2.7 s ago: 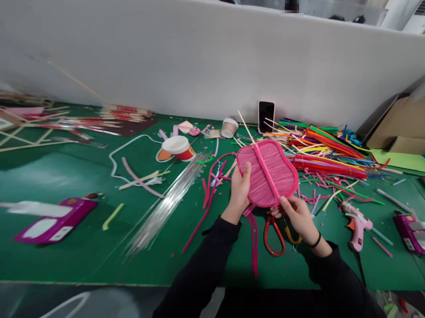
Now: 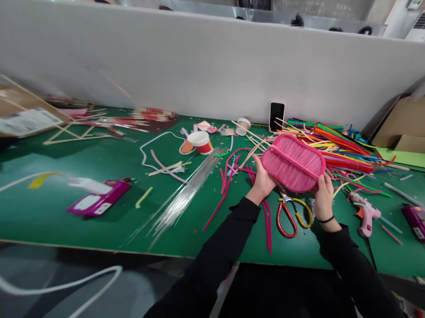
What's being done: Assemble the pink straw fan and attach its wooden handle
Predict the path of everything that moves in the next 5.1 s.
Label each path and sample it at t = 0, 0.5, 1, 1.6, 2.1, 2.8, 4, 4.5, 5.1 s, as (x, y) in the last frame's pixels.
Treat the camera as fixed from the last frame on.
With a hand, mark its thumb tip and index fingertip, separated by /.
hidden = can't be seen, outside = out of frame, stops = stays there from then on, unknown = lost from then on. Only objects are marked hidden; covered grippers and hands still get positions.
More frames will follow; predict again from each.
pink fan with wooden handle: (293, 163) (295, 172) (286, 158) (304, 169) (312, 171) (310, 169) (318, 141) (289, 126) (286, 129)
left hand: (253, 153)/(280, 151) (274, 156)/(282, 157) (268, 149)/(277, 151) (304, 195)/(315, 179) (278, 170)/(279, 151) (274, 158)/(274, 156) (298, 180)/(302, 180) (288, 167)/(294, 173) (288, 167)/(294, 174)
right hand: (322, 176)/(316, 172) (330, 172)/(321, 168) (321, 172)/(319, 167) (327, 169)/(307, 166) (315, 176)/(315, 168) (311, 175)/(310, 172) (336, 170)/(324, 146) unknown

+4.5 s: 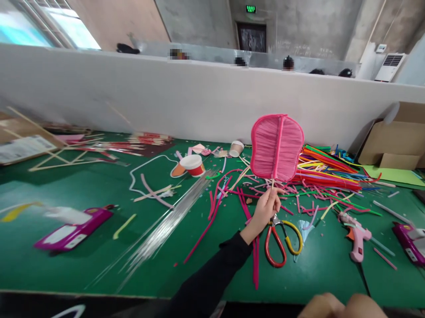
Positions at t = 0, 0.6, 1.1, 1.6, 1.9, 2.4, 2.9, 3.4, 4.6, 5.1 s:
pink fan with wooden handle: (277, 148) (275, 151) (274, 153) (274, 154) (273, 156) (278, 161) (265, 152) (281, 155) stops
pink hot glue gun: (357, 231) (357, 231) (357, 231) (364, 226) (390, 210) (324, 191) (341, 192) (321, 198) (314, 197) (315, 196)
left hand: (277, 188)/(284, 193) (277, 188)/(284, 194) (277, 189)/(284, 195) (276, 190)/(284, 196) (275, 191)/(283, 197) (279, 195)/(285, 205) (272, 190)/(278, 201) (279, 195)/(284, 208) stops

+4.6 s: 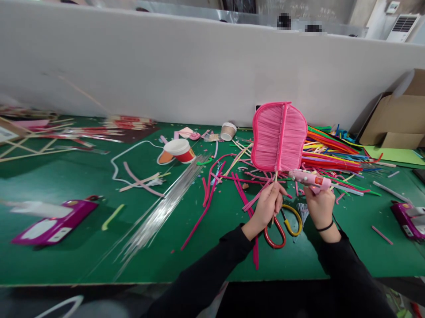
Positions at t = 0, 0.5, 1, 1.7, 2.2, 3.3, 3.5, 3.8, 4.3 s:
pink fan with wooden handle: (280, 138) (277, 137) (274, 136) (272, 135) (270, 135) (272, 134) stops
pink hot glue gun: (313, 181) (314, 180) (315, 180) (317, 179) (316, 178) (320, 175) stops
right hand: (308, 185)/(307, 177) (308, 184)/(308, 178) (309, 184)/(310, 176) (312, 184)/(312, 177) (312, 184)/(312, 175) (316, 183)/(316, 174) (317, 182)/(316, 175) (318, 182)/(317, 176) (319, 182)/(319, 172)

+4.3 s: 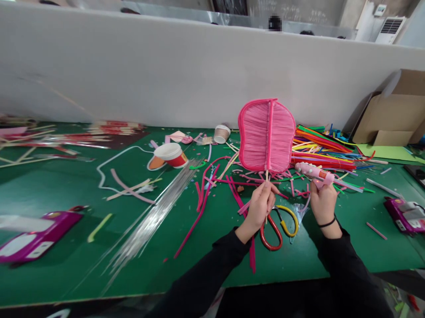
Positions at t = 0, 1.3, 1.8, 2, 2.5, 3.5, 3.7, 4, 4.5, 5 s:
pink fan with wooden handle: (268, 136) (273, 137) (275, 138) (274, 138) (269, 137) (285, 158) (286, 158) (287, 161) stops
pink hot glue gun: (317, 174) (321, 173) (323, 173) (324, 174) (327, 169) (331, 175) (328, 174) (316, 167) (315, 170) (315, 171)
left hand: (270, 181)/(277, 194) (272, 183)/(279, 196) (274, 183)/(280, 197) (272, 182)/(278, 195) (249, 170)/(251, 170) (248, 174)/(253, 168) (248, 175)/(253, 168) (250, 175)/(255, 169) (252, 176)/(258, 170) (253, 177)/(258, 170)
right hand: (314, 181)/(313, 171) (317, 181)/(317, 170) (317, 181)/(317, 172) (315, 179)/(318, 179) (315, 176)/(333, 180) (320, 184)/(343, 183) (321, 182)/(338, 177) (317, 175)/(325, 166) (317, 179)/(324, 171) (318, 179)/(323, 171)

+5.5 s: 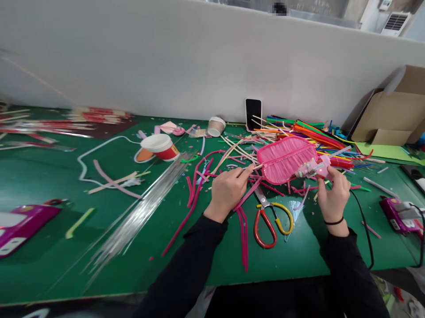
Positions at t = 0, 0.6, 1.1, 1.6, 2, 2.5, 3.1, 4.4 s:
pink fan with wooden handle: (286, 159) (286, 159) (286, 159) (285, 159) (285, 159) (285, 158) (284, 158) (270, 145)
pink hot glue gun: (317, 167) (321, 166) (324, 166) (328, 165) (330, 165) (333, 165) (335, 165) (365, 203)
left hand: (247, 173)/(254, 166) (247, 173)/(253, 166) (247, 174)/(253, 165) (246, 173)/(253, 165) (247, 173)/(252, 165) (246, 172)/(252, 164) (245, 173)/(251, 164) (235, 166)/(238, 158)
right hand: (320, 176)/(325, 168) (323, 175)/(329, 169) (326, 175)/(333, 168) (329, 174)/(336, 168) (331, 174)/(338, 168) (335, 174)/(340, 168) (338, 175)/(343, 168) (359, 207)/(369, 211)

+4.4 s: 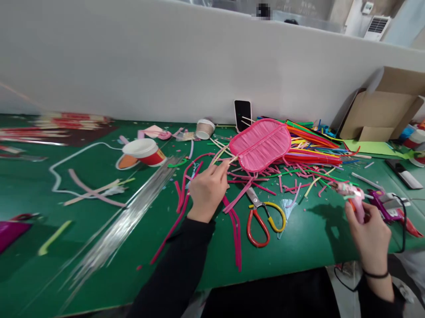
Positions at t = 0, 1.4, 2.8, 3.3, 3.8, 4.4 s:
pink fan with wooden handle: (260, 145) (245, 138) (246, 141) stops
pink hot glue gun: (353, 196) (342, 207) stops
left hand: (225, 168)/(228, 160) (214, 164)/(215, 156) stops
right hand: (347, 201)/(357, 204) (288, 148)/(284, 150) (295, 152)/(295, 153) (300, 151)/(301, 152) (308, 139)/(307, 138) (298, 148)/(298, 149)

